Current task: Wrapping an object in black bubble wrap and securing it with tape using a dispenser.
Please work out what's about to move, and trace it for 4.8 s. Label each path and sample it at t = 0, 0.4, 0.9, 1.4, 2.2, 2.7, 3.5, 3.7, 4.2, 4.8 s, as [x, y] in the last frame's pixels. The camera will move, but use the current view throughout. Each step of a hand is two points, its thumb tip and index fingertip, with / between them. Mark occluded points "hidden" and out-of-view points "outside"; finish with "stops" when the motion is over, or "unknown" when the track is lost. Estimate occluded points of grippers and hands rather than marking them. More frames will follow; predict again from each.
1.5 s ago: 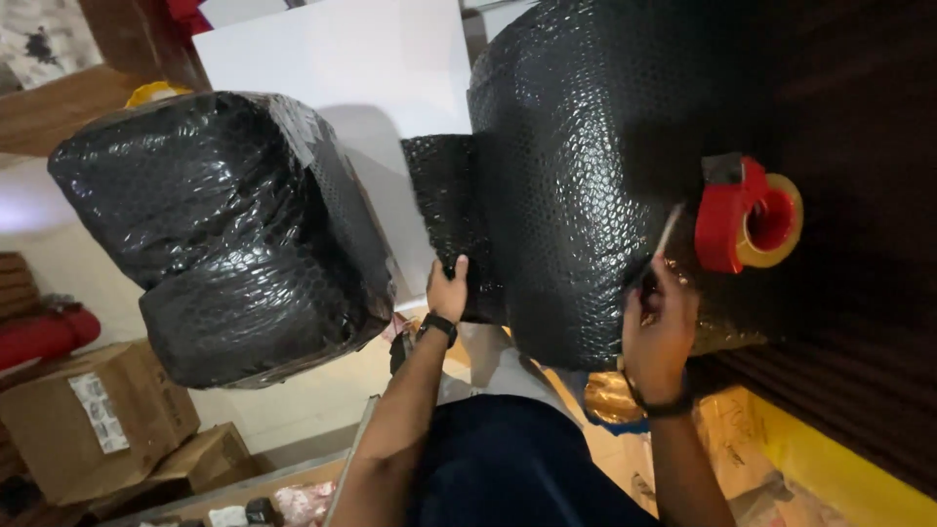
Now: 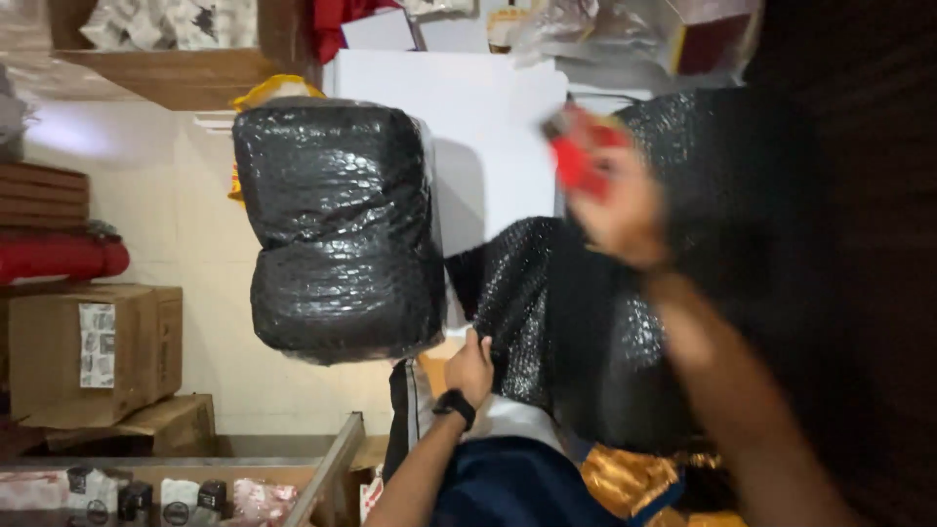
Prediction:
black bubble wrap roll: [688, 271] [704, 276] [713, 296] [731, 322] [861, 460] [711, 339] [694, 293] [710, 300] [733, 313] [725, 413]
red tape dispenser: [586, 151] [505, 176] stops
scissors: hidden hidden [824, 271] [817, 390] outside hidden hidden hidden hidden [579, 524]
left hand: [488, 338]/[479, 343] [515, 296]/[505, 307] [556, 374]/[520, 343] [397, 445]/[401, 426] [491, 424]/[461, 434] [638, 124]/[613, 130] [578, 270]/[558, 234] [552, 344]/[534, 302] [471, 401]/[465, 357] [404, 489]/[394, 479]
right hand: [560, 181]/[582, 156] [521, 208]/[523, 187] [810, 260]/[833, 258] outside/[928, 470] outside unknown

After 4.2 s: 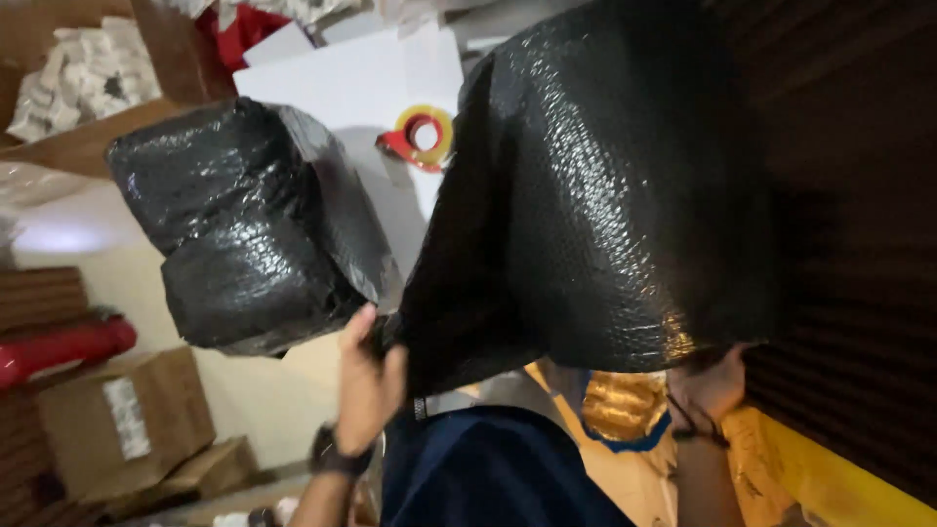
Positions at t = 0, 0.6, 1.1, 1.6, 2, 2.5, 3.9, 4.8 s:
black bubble wrap roll: [622, 190] [599, 239] [609, 304] [607, 327] [607, 327] [606, 326] [603, 318] [601, 318]
scissors: hidden [573, 450] [554, 484] [478, 467] [474, 473] [473, 453] [466, 453] [459, 450]
left hand: [399, 350]/[381, 311] [367, 452]/[349, 443] [370, 453]/[364, 424] [390, 508]/[341, 418] [375, 493]/[324, 413] [383, 494]/[335, 418] [453, 436]/[406, 399] [439, 441]/[387, 400]
right hand: [735, 344]/[723, 324] [569, 465]/[565, 425] [560, 495]/[551, 461] [502, 473]/[476, 459] [492, 482]/[469, 464] [488, 467]/[465, 449] [485, 464]/[466, 441] [468, 470]/[458, 443]

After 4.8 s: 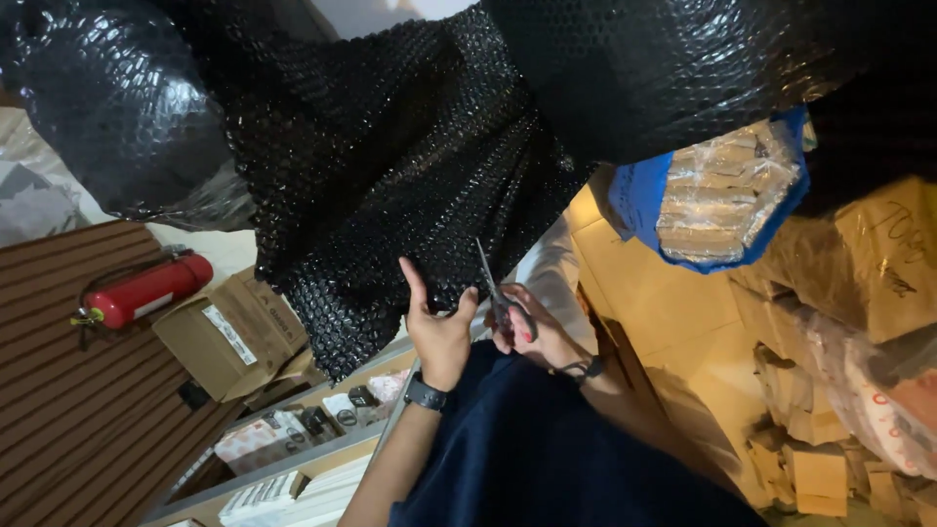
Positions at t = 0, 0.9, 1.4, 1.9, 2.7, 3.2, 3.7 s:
black bubble wrap roll: [666, 70] [663, 68] [666, 61] [656, 57] [669, 59] [657, 50] outside
scissors: [496, 294] [489, 291] [482, 272] [494, 283] [488, 261] [482, 251] [560, 299]
left hand: [469, 287]/[395, 252] [467, 293]/[389, 257] [476, 308]/[400, 270] [495, 322]/[425, 278] [494, 332]/[424, 287] [490, 332]/[418, 286] [466, 324]/[404, 278]
right hand: [511, 313]/[495, 287] [499, 333]/[487, 290] [494, 289]/[496, 305] [499, 293]/[494, 309] [492, 266]/[471, 264] [491, 253]/[464, 248] [567, 290]/[538, 290]

